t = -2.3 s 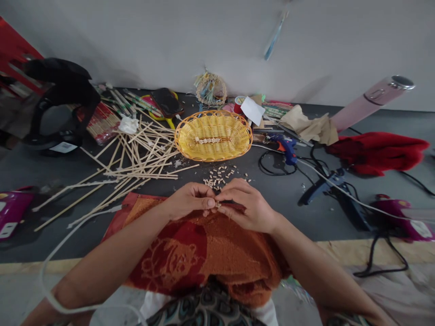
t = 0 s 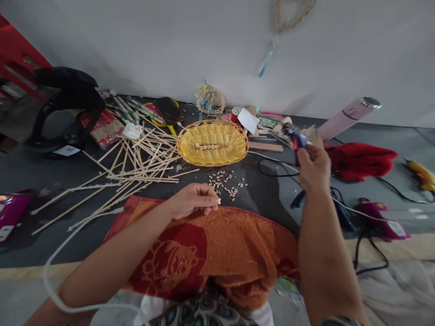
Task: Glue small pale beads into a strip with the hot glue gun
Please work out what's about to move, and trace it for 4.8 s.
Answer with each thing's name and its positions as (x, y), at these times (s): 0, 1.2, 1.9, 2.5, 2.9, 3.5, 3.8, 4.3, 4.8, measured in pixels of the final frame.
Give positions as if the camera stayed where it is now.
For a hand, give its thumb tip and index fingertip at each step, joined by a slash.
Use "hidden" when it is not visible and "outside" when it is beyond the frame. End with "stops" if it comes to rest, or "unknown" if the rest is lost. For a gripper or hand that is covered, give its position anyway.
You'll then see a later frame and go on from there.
blue hot glue gun: hidden (254, 178) (254, 178) (254, 178) (274, 163) (277, 149) stops
small cluster of glued pale beads: (219, 201) (211, 188) stops
left hand: (217, 201)/(216, 202) (208, 187)/(207, 190) stops

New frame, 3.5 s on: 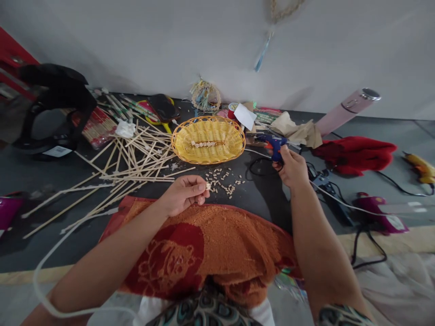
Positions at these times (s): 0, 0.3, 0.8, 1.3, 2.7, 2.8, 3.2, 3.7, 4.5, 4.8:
single small pale bead: hidden hidden hidden (231, 181) (217, 183) (216, 187) (213, 190) hidden hidden hidden
left hand: (205, 186)/(203, 190) (205, 187)/(204, 190) (206, 187)/(205, 191) (206, 187)/(204, 191) (206, 186)/(205, 189) (208, 188)/(207, 191) (210, 191)/(208, 193) (211, 192)/(208, 195) (210, 190)/(212, 191) (211, 192)/(213, 193)
right hand: (284, 146)/(277, 150) (282, 150)/(285, 145) (283, 153)/(279, 148) (237, 180)/(232, 179) (221, 183)/(220, 185) (221, 185)/(220, 187) (218, 190)/(215, 191) (217, 192)/(215, 193) (217, 194)/(212, 187) (218, 193)/(213, 187)

